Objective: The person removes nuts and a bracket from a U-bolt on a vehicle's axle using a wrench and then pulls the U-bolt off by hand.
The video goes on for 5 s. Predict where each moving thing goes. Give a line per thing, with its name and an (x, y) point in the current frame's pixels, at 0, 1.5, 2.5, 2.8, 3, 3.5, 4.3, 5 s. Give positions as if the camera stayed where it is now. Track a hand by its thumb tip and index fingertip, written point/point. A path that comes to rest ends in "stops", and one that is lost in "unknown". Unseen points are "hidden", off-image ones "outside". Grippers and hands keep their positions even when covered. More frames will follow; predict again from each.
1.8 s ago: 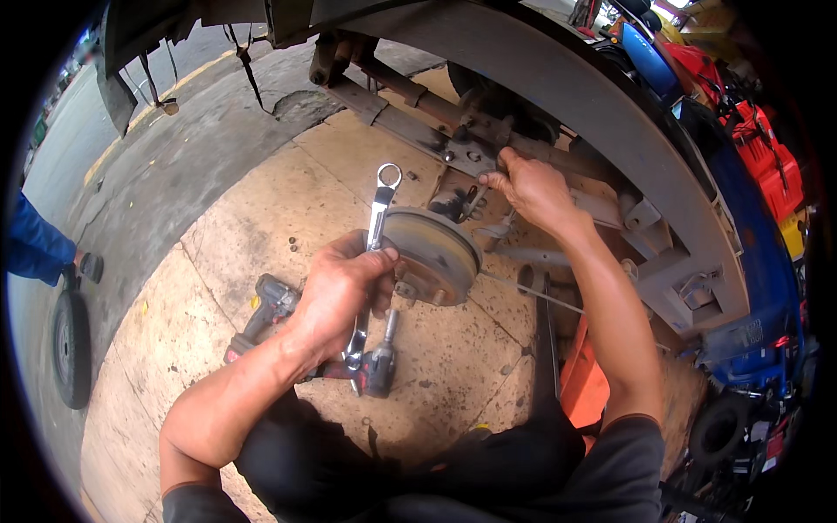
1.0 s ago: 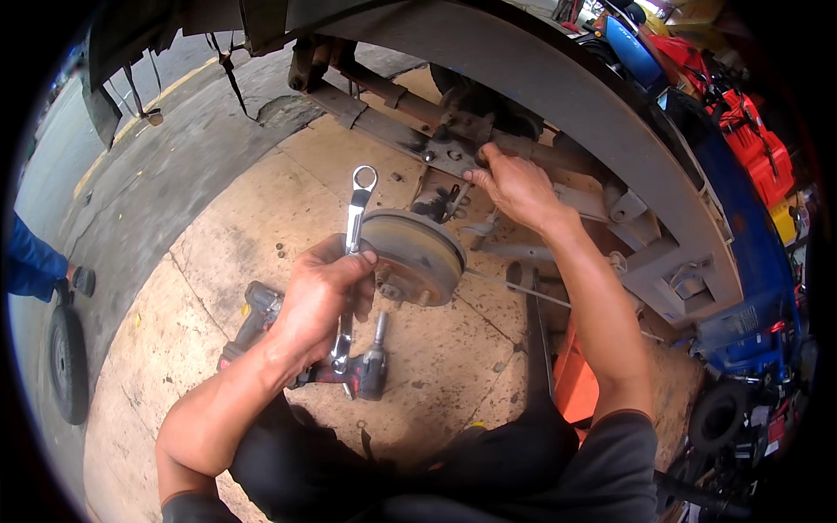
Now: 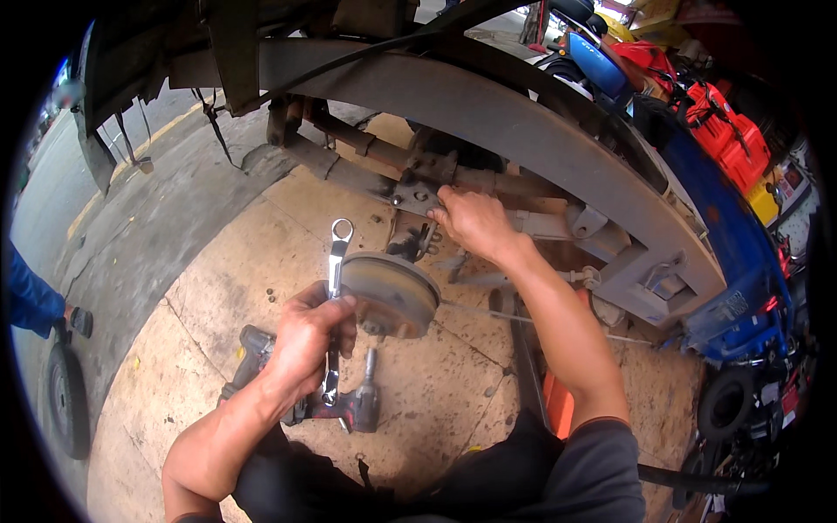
silver box-end wrench: (332, 306) (329, 248) (366, 190) (363, 207) (364, 189) (265, 250) (267, 259) (259, 260)
steel U-bolt: (413, 233) (413, 233) (401, 232) (396, 234) (392, 243) (463, 271) (420, 414) (436, 384)
left hand: (351, 297)/(351, 300) (336, 247)/(333, 243) (360, 198)/(365, 181) (359, 211)/(363, 198) (359, 200)/(365, 185) (266, 255)/(266, 248) (276, 282)/(276, 283) (271, 290)/(266, 288)
right hand: (437, 216)/(448, 202) (425, 360)/(427, 354) (397, 266)/(393, 264) (395, 265)/(392, 265) (399, 272)/(396, 270) (482, 280)/(486, 277) (440, 418)/(442, 417) (465, 379)/(469, 364)

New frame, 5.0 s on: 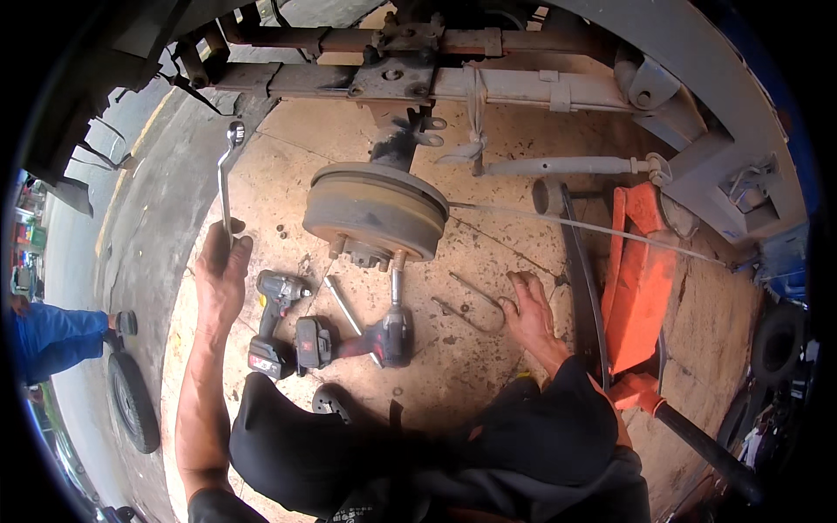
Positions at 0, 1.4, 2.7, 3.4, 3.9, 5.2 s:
silver box-end wrench: (226, 213) (346, 50) (350, 50) (333, 53) (359, 71) (511, 86)
left hand: (247, 241)/(245, 239) (304, 49)/(325, 37) (309, 50)/(317, 49) (310, 52)/(303, 60) (331, 83)/(321, 84) (541, 105)/(553, 118)

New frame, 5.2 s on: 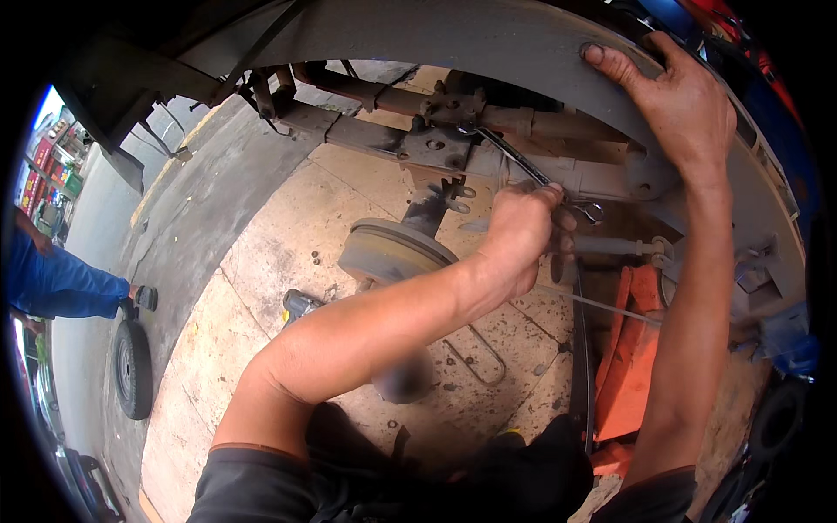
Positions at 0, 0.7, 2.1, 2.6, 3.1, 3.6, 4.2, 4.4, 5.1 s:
silver box-end wrench: (531, 171) (526, 170) (392, 113) (401, 101) (392, 151) (527, 174) (539, 149) (485, 176) (385, 112)
left hand: (554, 191)/(563, 203) (566, 176)/(570, 188) (355, 112)/(346, 111) (379, 93)/(376, 96) (376, 165)/(359, 170) (558, 174)/(562, 183) (577, 172)/(576, 179) (503, 195)/(499, 207) (357, 112)/(347, 123)

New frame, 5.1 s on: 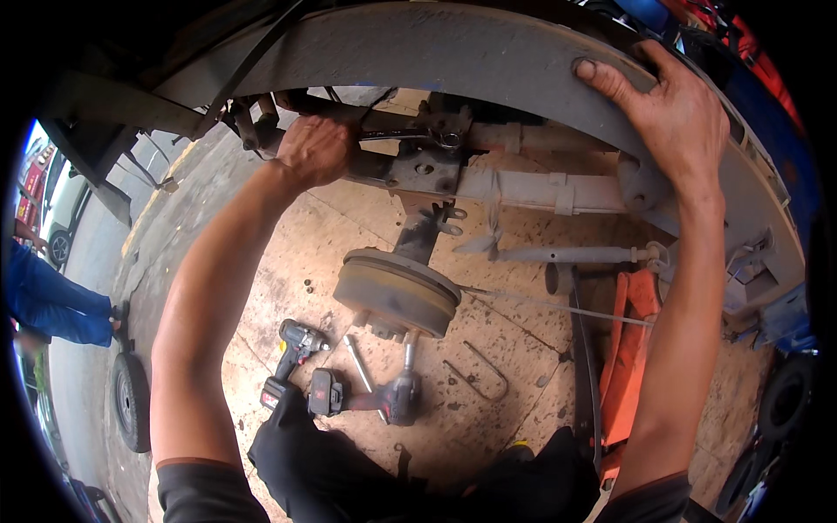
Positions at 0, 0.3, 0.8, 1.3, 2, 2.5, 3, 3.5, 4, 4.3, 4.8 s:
silver box-end wrench: (373, 135) (380, 125) (405, 103) (395, 115) (481, 211) (521, 191) (400, 202) (360, 123) (391, 122) (391, 121) (401, 184)
left hand: (345, 136)/(335, 148) (357, 124)/(354, 126) (404, 93)/(403, 87) (381, 106)/(381, 102) (498, 207)/(502, 225) (549, 190)/(553, 198) (408, 215)/(398, 224) (343, 126)/(340, 127) (376, 118)/(381, 115) (380, 119)/(379, 119) (405, 199)/(395, 211)

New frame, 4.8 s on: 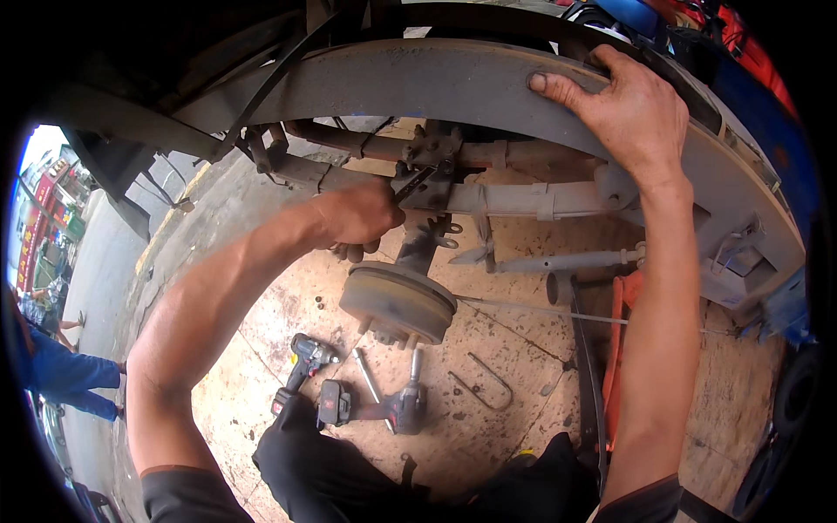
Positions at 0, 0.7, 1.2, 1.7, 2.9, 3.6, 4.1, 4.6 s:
silver box-end wrench: (392, 203) (516, 176) (360, 197) (376, 144) (407, 135) (390, 145) (376, 172) (496, 208)
left hand: (396, 216)/(388, 228) (533, 169)/(540, 181) (365, 203)/(361, 209) (394, 137)/(393, 121) (424, 126)/(423, 115) (412, 134)/(398, 139) (394, 157)/(372, 175) (492, 189)/(504, 197)

